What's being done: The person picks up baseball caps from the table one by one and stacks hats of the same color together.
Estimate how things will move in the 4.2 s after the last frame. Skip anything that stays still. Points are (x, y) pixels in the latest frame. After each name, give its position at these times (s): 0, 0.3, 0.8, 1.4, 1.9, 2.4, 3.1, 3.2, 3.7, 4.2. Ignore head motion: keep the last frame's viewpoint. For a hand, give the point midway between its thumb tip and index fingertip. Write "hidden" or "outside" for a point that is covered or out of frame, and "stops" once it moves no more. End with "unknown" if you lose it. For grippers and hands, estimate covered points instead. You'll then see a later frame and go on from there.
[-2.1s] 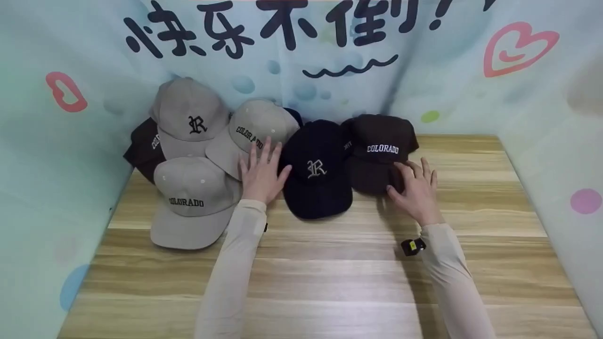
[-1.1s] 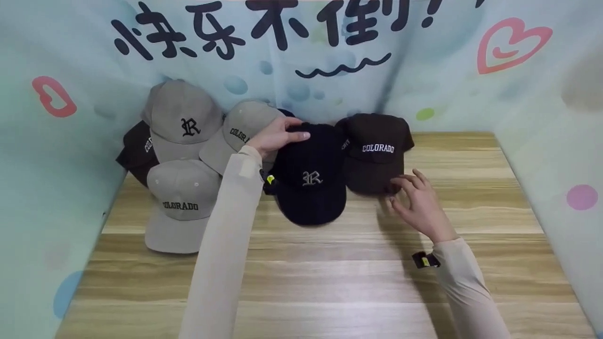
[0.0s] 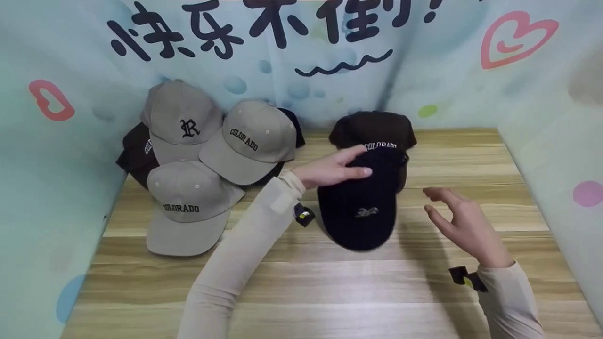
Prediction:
navy cap with gothic R: (360, 198) (384, 216) (386, 226) (380, 221) (378, 219) (379, 219) (379, 217) (380, 217) stops
beige COLORADO cap: (251, 141) (251, 141) (251, 141) (251, 141) (251, 141) (251, 141) (243, 134) (242, 134) (252, 131) (259, 125)
left hand: (373, 155) (401, 174) (386, 170) (361, 165) (326, 156) (297, 122) (269, 113) (268, 108) (253, 98) (268, 97)
right hand: (424, 192) (424, 210) (408, 232) (397, 234) (395, 232) (395, 231) (396, 230) (399, 230) stops

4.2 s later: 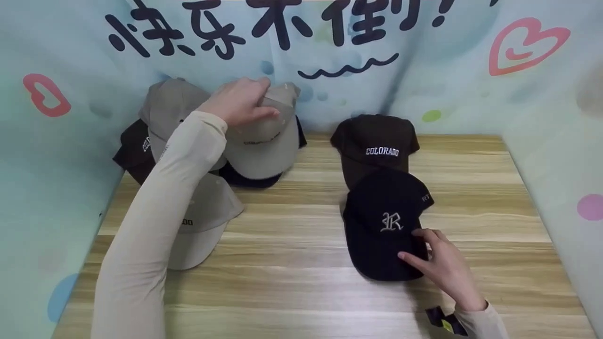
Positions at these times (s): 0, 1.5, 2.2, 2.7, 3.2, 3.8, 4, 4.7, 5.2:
beige COLORADO cap: (263, 131) (295, 229) stops
beige COLORADO cap: (205, 218) (205, 218) (205, 218) (205, 218) (186, 214) (196, 161) (187, 157) (220, 191) (280, 239)
left hand: (271, 100) (310, 175) (274, 167) (210, 163) (179, 163) (171, 135) (172, 126) (211, 153) (276, 203)
right hand: (404, 236) (324, 258) (315, 263) (314, 261) (317, 259) (349, 222) (365, 209) (393, 200) (394, 205)

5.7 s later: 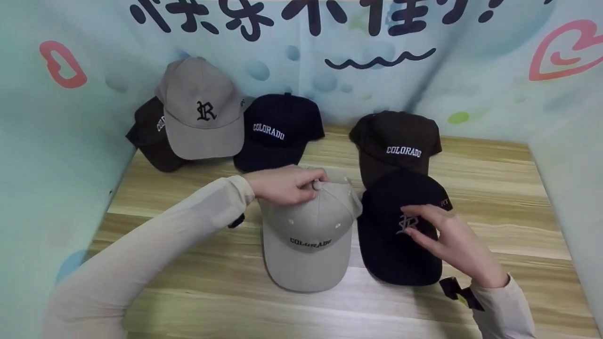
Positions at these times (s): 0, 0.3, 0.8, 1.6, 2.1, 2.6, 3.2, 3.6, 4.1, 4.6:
beige COLORADO cap: (308, 234) (306, 232) (307, 234) (320, 221) stops
grey cap with gothic R: (202, 109) (202, 109) (202, 109) (202, 109) (202, 109) (202, 105) (206, 111) (212, 127) (216, 128) (218, 135)
left hand: (319, 186) (312, 178) (314, 177) (290, 158) (231, 124) (218, 114) (208, 87) (207, 92) (202, 87) (208, 108)
right hand: (404, 214) (384, 224) (326, 269) (320, 261) (355, 235) (376, 223) (384, 227) stops

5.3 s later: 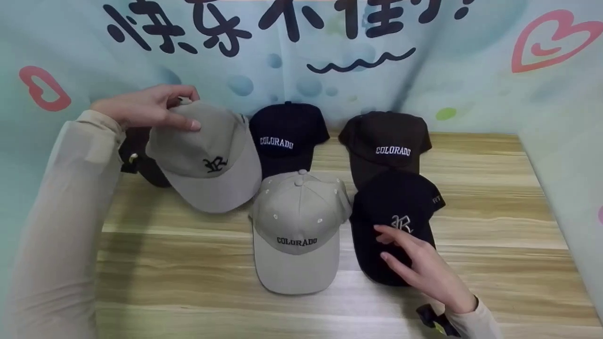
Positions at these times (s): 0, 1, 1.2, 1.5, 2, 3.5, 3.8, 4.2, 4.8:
navy cap with gothic R: (395, 224) (395, 224) (395, 224) (395, 224) (395, 224) (395, 224) (395, 224) (395, 224) (383, 227)
grey cap with gothic R: (207, 155) (234, 195) (258, 215) (288, 244) (298, 253) (288, 247) stops
left hand: (197, 114) (215, 161) (242, 193) (278, 222) (317, 214) (309, 219) (311, 189) (292, 135) (287, 107)
right hand: (376, 233) (385, 232) (385, 233) (383, 232) (380, 232) (378, 233) (392, 231) (408, 246) (395, 253)

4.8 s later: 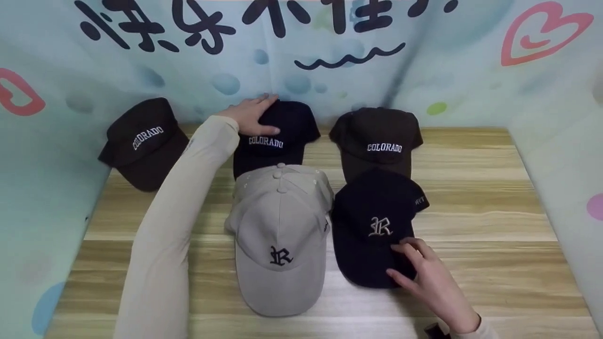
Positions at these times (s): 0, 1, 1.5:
navy COLORADO cap: (274, 138) (264, 137) (248, 123)
left hand: (276, 105) (267, 102) (249, 83)

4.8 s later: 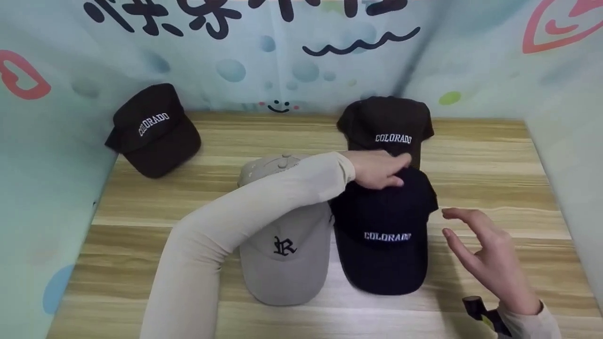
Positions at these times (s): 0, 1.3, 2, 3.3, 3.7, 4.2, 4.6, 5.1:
grey cap with gothic R: (284, 246) (284, 246) (283, 242) (319, 244) stops
navy COLORADO cap: (383, 232) (387, 229) (415, 233) stops
left hand: (403, 172) (308, 150) (282, 170) (311, 187) (289, 185) (255, 188) (253, 192) (255, 193)
right hand: (441, 213) (383, 204) (413, 207) (421, 203) (427, 196) (421, 144) (411, 98) (398, 100)

